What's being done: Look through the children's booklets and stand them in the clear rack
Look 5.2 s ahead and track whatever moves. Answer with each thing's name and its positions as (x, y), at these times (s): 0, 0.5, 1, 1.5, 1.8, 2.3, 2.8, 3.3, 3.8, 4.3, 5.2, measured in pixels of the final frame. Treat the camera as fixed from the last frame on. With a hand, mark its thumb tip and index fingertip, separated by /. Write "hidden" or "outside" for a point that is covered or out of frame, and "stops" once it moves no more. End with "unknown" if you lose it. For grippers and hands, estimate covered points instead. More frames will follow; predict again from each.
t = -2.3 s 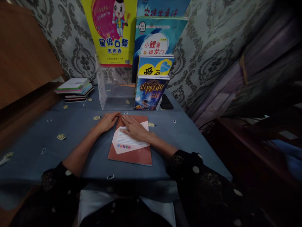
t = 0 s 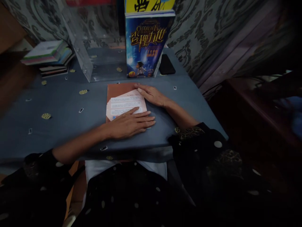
reddish-brown picture puzzle booklet: (127, 108) (124, 106) (125, 107) (124, 106) (124, 124) (125, 162) (136, 127) (111, 108) hidden outside outside
left hand: (146, 130)/(157, 125) (126, 92)/(135, 93) (108, 78)/(123, 89) (136, 111)/(138, 100) (137, 130)/(138, 114) (116, 168)/(126, 150) (94, 134)/(113, 119) (82, 84)/(103, 107) unknown
right hand: (136, 89)/(131, 86) (138, 107)/(132, 100) (108, 141)/(104, 121) (133, 135)/(131, 116) (138, 155)/(130, 140) (148, 169)/(141, 162) (162, 124)/(152, 116) (132, 78)/(124, 87) unknown

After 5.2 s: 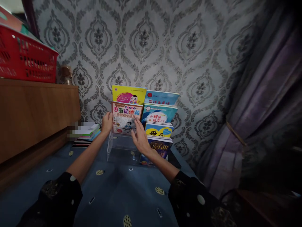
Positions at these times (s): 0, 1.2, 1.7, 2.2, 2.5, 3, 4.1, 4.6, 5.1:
white Vatti manual booklet: (86, 128) (86, 128) (86, 128) (86, 128) (87, 128) (85, 129) (88, 127) (87, 130) (83, 149)
left hand: (113, 112)/(113, 117) (108, 121)/(110, 120) unknown
right hand: (132, 130)/(133, 117) (130, 135)/(130, 126) (112, 177)/(110, 164) (111, 194)/(108, 182) (111, 197)/(107, 184) (112, 198)/(107, 189) (113, 195)/(106, 190) (112, 196)/(106, 192) (110, 196)/(105, 193)

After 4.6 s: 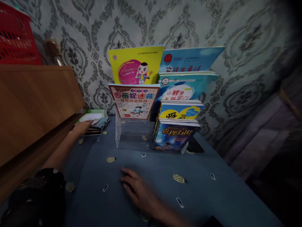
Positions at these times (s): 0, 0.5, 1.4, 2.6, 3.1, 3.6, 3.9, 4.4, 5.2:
white Vatti manual booklet: (93, 118) (91, 139) (122, 193) (153, 192) (159, 194) (165, 199) (162, 196) (156, 192) (159, 194)
left hand: (89, 126)/(94, 122) (94, 152)/(93, 154) (101, 169)/(104, 161) (134, 181)/(131, 166) (147, 179)/(153, 169) (162, 178)/(174, 173) (157, 176)/(169, 170) (136, 173)/(141, 162) (128, 185)/(134, 170)
right hand: (126, 186)/(118, 182) (124, 186)/(118, 181) outside (158, 205)/(150, 191) (157, 206)/(150, 194) (156, 207)/(151, 195) (154, 214)/(151, 196) (155, 216)/(150, 191) (161, 184)/(157, 168)

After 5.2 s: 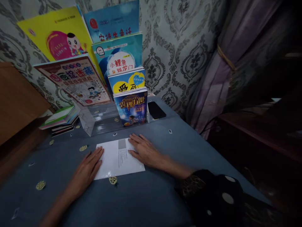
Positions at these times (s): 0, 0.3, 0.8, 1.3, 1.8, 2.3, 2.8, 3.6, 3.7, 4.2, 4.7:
white Vatti manual booklet: (118, 157) (117, 157) (116, 157) (117, 159) (119, 158) (118, 165) (128, 196) (116, 150) (115, 145) (121, 159) (120, 166)
left hand: (100, 162)/(105, 149) (89, 188)/(97, 170) (103, 194)/(111, 174) (139, 180)/(145, 166) (124, 149)/(128, 141) (124, 151)/(130, 143) (136, 174)/(149, 169) (111, 148)/(120, 143) (106, 142)/(114, 138) (108, 140)/(107, 135) (97, 143)/(104, 144)
right hand: (129, 151)/(126, 141) (129, 150)/(127, 140) (128, 150)/(126, 141) (130, 145)/(126, 141) (133, 148)/(126, 141) (139, 212)/(130, 182) outside (127, 130)/(130, 126) (129, 127)/(133, 119) (125, 148)/(129, 147) (132, 149)/(130, 147)

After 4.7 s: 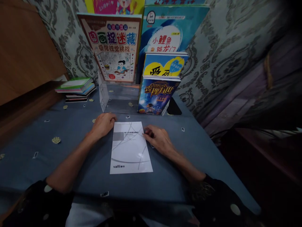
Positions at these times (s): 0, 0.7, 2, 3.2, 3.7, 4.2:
left hand: (112, 119)/(118, 122) (119, 129)/(126, 128) (136, 131)/(145, 128) (131, 173)/(149, 171) (109, 141)/(118, 135) (104, 180)/(121, 170)
right hand: (145, 134)/(142, 131) (142, 135)/(138, 136) (145, 130)/(140, 129) (142, 131)/(138, 126) (142, 131)/(138, 126) (129, 144)/(124, 138)

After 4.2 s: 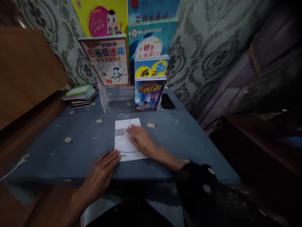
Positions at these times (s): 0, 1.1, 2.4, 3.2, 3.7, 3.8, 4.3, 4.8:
white Vatti manual booklet: (130, 138) (131, 136) (130, 137) (129, 138) (130, 138) (130, 138) (127, 131) (118, 119)
left hand: (110, 166)/(123, 156) (119, 150)/(128, 143) (125, 129)/(129, 123) (123, 124)/(124, 119) (123, 119)/(123, 119) (121, 119)/(121, 118) (108, 112)/(110, 110) (106, 118)/(109, 114)
right hand: (129, 137)/(124, 133) (133, 155)/(129, 140) (132, 126)/(135, 117) (128, 145)/(133, 132) (132, 145)/(133, 130) (135, 143)/(136, 128) (141, 126)/(137, 119) (134, 126)/(133, 129)

